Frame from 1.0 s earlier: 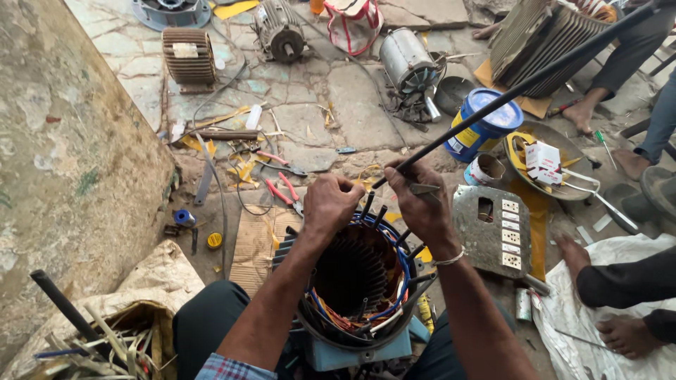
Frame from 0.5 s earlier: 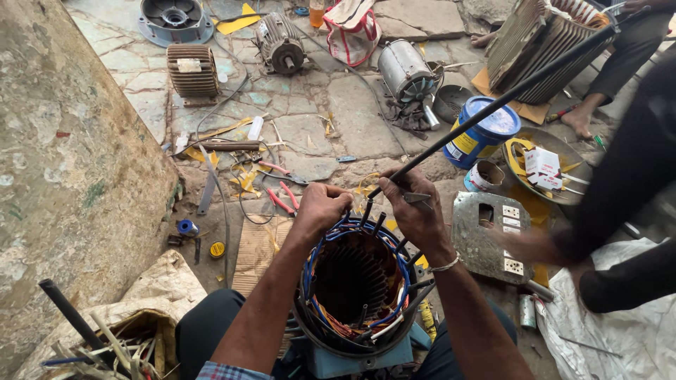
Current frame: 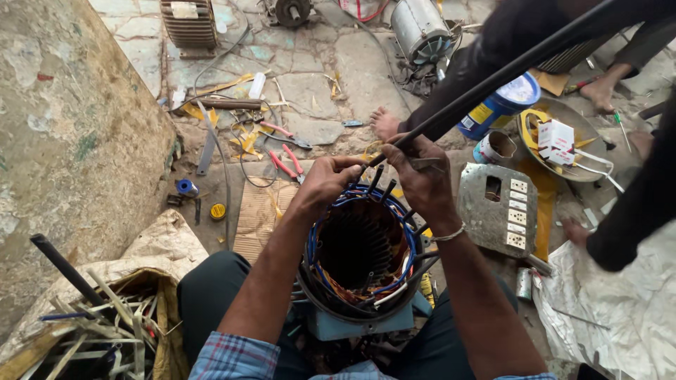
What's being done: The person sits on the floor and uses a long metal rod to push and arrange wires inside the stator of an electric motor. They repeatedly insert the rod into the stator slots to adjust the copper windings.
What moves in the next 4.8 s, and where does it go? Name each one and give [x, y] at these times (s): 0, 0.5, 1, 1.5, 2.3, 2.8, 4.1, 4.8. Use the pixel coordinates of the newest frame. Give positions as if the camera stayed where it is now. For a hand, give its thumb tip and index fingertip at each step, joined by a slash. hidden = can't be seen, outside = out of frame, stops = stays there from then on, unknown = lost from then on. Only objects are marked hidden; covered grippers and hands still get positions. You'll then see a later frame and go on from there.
long black sleeving tube: [491, 80] [451, 80] [416, 90] [412, 79] [404, 45] [400, 47] [383, 89] [382, 95]
metal scissors: [425, 164] [401, 166] [384, 161] [381, 159] [388, 175] [354, 169] stops
left hand: [364, 166]/[371, 162] [366, 169]/[371, 165] [360, 168]/[366, 161] [365, 168]/[363, 156] [366, 162]/[364, 158] [365, 176]/[361, 169] [359, 184]/[353, 170] [356, 188]/[353, 165]
right hand: [385, 147]/[388, 145] [371, 149]/[376, 135] [364, 152]/[373, 145] [371, 154]/[372, 142] [373, 151]/[379, 131] [360, 164]/[356, 162] [361, 159]/[360, 153] [355, 171]/[362, 169]

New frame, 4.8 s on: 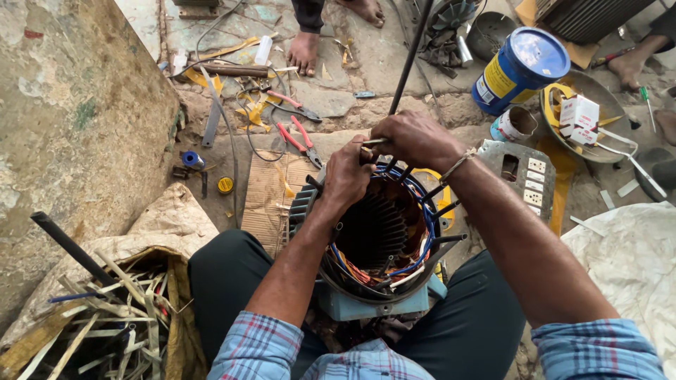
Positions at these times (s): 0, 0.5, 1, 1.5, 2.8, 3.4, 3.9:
long black sleeving tube: [408, 63] [411, 60] [396, 49] [340, 27] [269, 101] [268, 94] [268, 92]
metal scissors: [374, 142] [376, 154] [508, 113] [403, 191] [352, 198] [369, 190] [374, 169]
left hand: [373, 165]/[371, 141] [362, 167]/[375, 130] [388, 148]/[376, 133] [366, 132]/[357, 126] [347, 144]/[335, 143] [353, 144]/[354, 134] [358, 149]/[358, 141]
right hand: [375, 148]/[381, 145] [377, 156]/[373, 150] [462, 115]/[447, 105] [412, 217]/[412, 193] [345, 221]/[346, 186] [360, 216]/[349, 190] [364, 212]/[353, 184]

